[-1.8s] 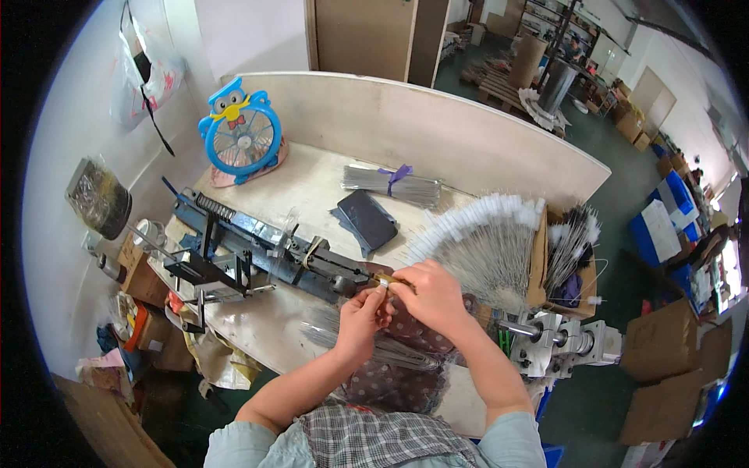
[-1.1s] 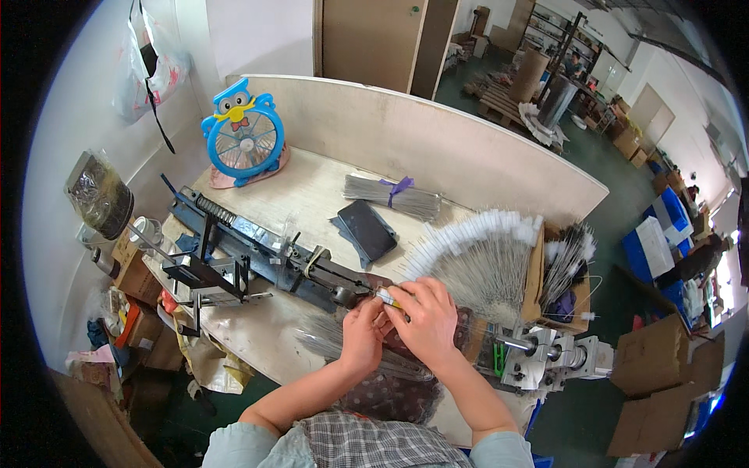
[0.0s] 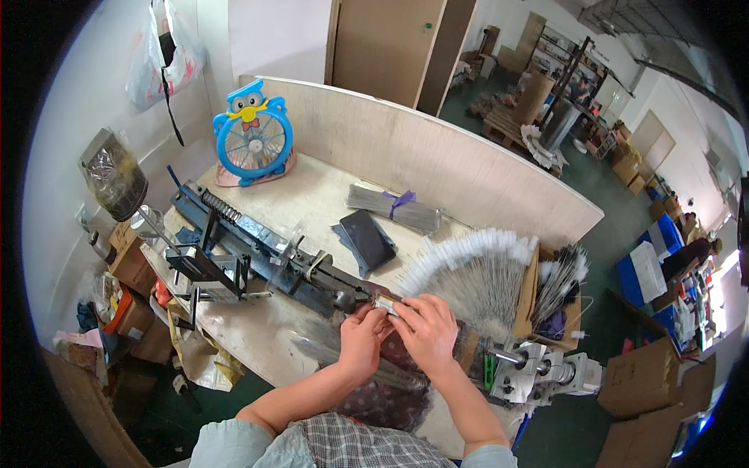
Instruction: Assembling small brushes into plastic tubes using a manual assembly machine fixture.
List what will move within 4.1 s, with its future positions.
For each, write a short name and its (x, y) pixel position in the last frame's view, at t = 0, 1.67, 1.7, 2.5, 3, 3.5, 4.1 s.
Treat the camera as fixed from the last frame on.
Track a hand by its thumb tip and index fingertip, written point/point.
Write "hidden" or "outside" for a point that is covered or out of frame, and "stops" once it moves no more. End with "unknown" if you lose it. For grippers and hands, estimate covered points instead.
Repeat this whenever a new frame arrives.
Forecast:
yellow bristle clip: (387, 300) (382, 323) stops
wire brush with white bristles: (385, 305) (401, 315) (401, 315) (401, 315) (398, 300) hidden hidden
wire brush with white bristles: hidden hidden hidden (493, 294) (466, 331) (367, 299) (369, 296)
left hand: (380, 309)/(383, 307) (210, 313)/(218, 311) (225, 316)/(234, 313) (406, 354)/(416, 362) (442, 325)/(441, 322) (357, 334)/(367, 346) (369, 328)/(352, 340)
right hand: (397, 319)/(401, 304) (428, 372)/(429, 370) (430, 372)/(430, 370) (524, 336)/(523, 326) (477, 338)/(479, 333) (375, 305)/(379, 303) (376, 304)/(380, 299)

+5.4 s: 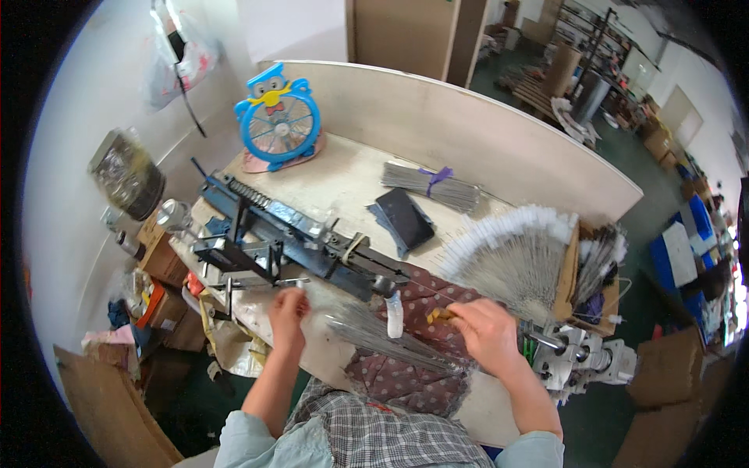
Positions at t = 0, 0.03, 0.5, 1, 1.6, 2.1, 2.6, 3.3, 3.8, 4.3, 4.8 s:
yellow bristle clip: (440, 315) (444, 309) (470, 309) (432, 278) (430, 292) (425, 283) (424, 281) (429, 285) (427, 283) (429, 306) (429, 306)
wire brush with white bristles: (428, 289) (428, 289) (428, 289) (422, 283) (420, 286) (417, 285) (422, 287) (425, 288) (426, 288) (434, 293) (450, 297)
left hand: (303, 293)/(306, 296) (313, 296)/(316, 298) (448, 307)/(451, 309) (420, 292)/(423, 295) (397, 282)/(421, 288) (415, 291)/(421, 290) (412, 291)/(421, 288) (420, 292)/(422, 293) (418, 291)/(425, 288) (388, 285)/(419, 287) (279, 299)/(288, 293)
right hand: (455, 319)/(454, 308) (460, 314)/(459, 304) (477, 314)/(476, 303) (440, 286)/(442, 280) (425, 296)/(431, 280) (434, 301)/(434, 287) (433, 303)/(433, 287) (435, 303)/(438, 287) (434, 302)/(438, 286) (453, 314)/(456, 305) (454, 363)/(457, 360)

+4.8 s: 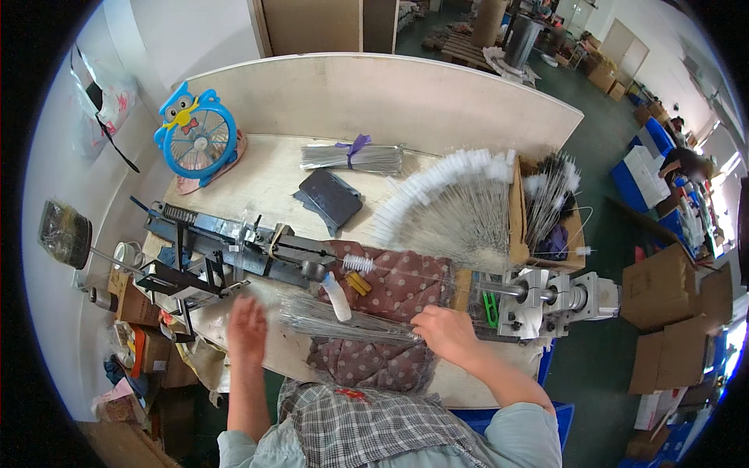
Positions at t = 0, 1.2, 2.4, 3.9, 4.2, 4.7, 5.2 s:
yellow bristle clip: (358, 283) (358, 283) (358, 283) (367, 295) (365, 293) (400, 268) (365, 248)
white-wrapped lever handle: (337, 298) (274, 277) (319, 299) (319, 299) (319, 299) (319, 299) hidden
wire brush with white bristles: hidden hidden (339, 255) (366, 264) (366, 264) (366, 264) (350, 256)
left hand: (233, 308)/(241, 300) (294, 291)/(321, 309) (359, 298)/(373, 312) (229, 291)/(238, 294) (232, 293)/(239, 297) (384, 275)/(392, 278) (346, 266)/(354, 267)
right hand: (415, 332)/(418, 328) (466, 315)/(463, 306) (350, 266)/(353, 259) (369, 302)/(377, 292) (380, 297)/(377, 284) (410, 270)/(411, 260) (377, 258)/(378, 245)

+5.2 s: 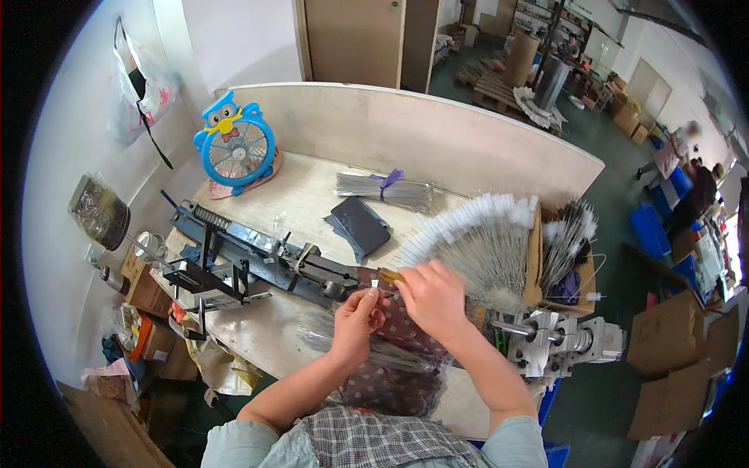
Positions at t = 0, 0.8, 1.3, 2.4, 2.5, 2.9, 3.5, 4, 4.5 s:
yellow bristle clip: (391, 277) (378, 291) (383, 286) (378, 290) (379, 290) (376, 284) (376, 304) stops
wire brush with white bristles: (374, 283) (372, 286) (379, 288) (378, 291) (378, 291) (378, 289) (381, 293) (388, 295) (388, 295)
left hand: (370, 291)/(377, 294) (353, 286)/(374, 285) (374, 291)/(381, 290) (367, 292)/(377, 293) (367, 293)/(376, 294) (376, 293)/(381, 289) (343, 287)/(380, 290) (282, 313)/(292, 307) (188, 319)/(199, 323)
right hand: (400, 287)/(403, 276) (376, 296)/(381, 278) (393, 303)/(392, 290) (380, 300)/(385, 280) (383, 299)/(388, 280) (391, 299)/(393, 285) (412, 311)/(410, 303) (429, 360)/(424, 352) (449, 368)/(446, 362)

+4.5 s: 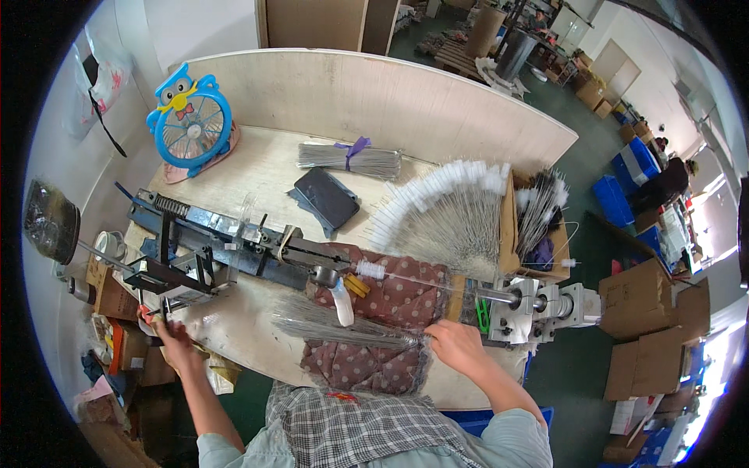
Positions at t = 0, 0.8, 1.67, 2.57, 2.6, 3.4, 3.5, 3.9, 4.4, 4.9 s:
yellow bristle clip: (356, 285) (356, 285) (356, 285) (356, 285) (356, 285) (364, 298) (356, 299) (380, 299) (413, 278) (406, 283)
white-wrapped lever handle: (343, 303) (280, 282) (302, 299) (344, 299) (345, 300) (331, 299) stops
wire brush with white bristles: hidden hidden (445, 278) (335, 256) (337, 257) (367, 269) (367, 269) (367, 269) (367, 269) (358, 265)
left hand: (158, 319)/(170, 322) (285, 283)/(317, 299) (430, 268)/(430, 258) (344, 294)/(327, 311) (344, 293)/(327, 310) (223, 290)/(235, 296) (214, 291)/(225, 297) (223, 294)/(228, 296) (379, 280)/(385, 282) (359, 274)/(364, 276)
right hand: (433, 340)/(429, 334) (481, 339)/(478, 332) (462, 284)/(461, 277) (348, 263)/(350, 258) (350, 264)/(351, 258) (363, 306)/(370, 296) (360, 305)/(367, 296) (394, 302)/(391, 288) (421, 281)/(419, 269) (417, 285)/(417, 274)

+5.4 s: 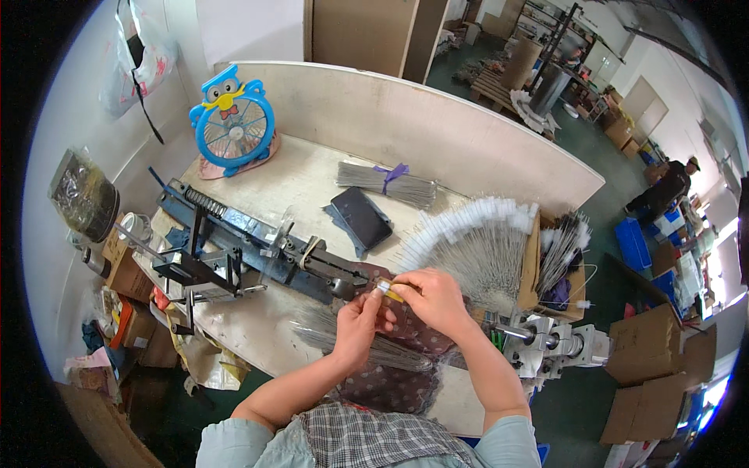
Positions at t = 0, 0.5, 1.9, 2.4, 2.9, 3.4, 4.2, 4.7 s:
yellow bristle clip: (396, 295) (391, 293) (387, 286) (386, 281) (391, 301) stops
white-wrapped lever handle: (358, 318) (358, 318) (358, 318) (358, 318) (358, 318) (358, 318) (358, 318) (304, 289)
wire brush with white bristles: (384, 287) (384, 286) (386, 290) (388, 287) (395, 293) (409, 292) stops
left hand: (376, 292)/(389, 301) (365, 287)/(378, 291) (379, 292)/(382, 291) (379, 292)/(385, 288) (348, 286)/(380, 291) (262, 306)/(271, 304) (338, 323)/(343, 312) (333, 309)/(361, 332)
right hand: (397, 288)/(399, 282) (384, 297)/(389, 277) (395, 304)/(396, 286) (398, 302)/(400, 285) (420, 313)/(421, 303) (418, 357)/(419, 349) (434, 358)/(434, 353) (472, 353)/(468, 343)

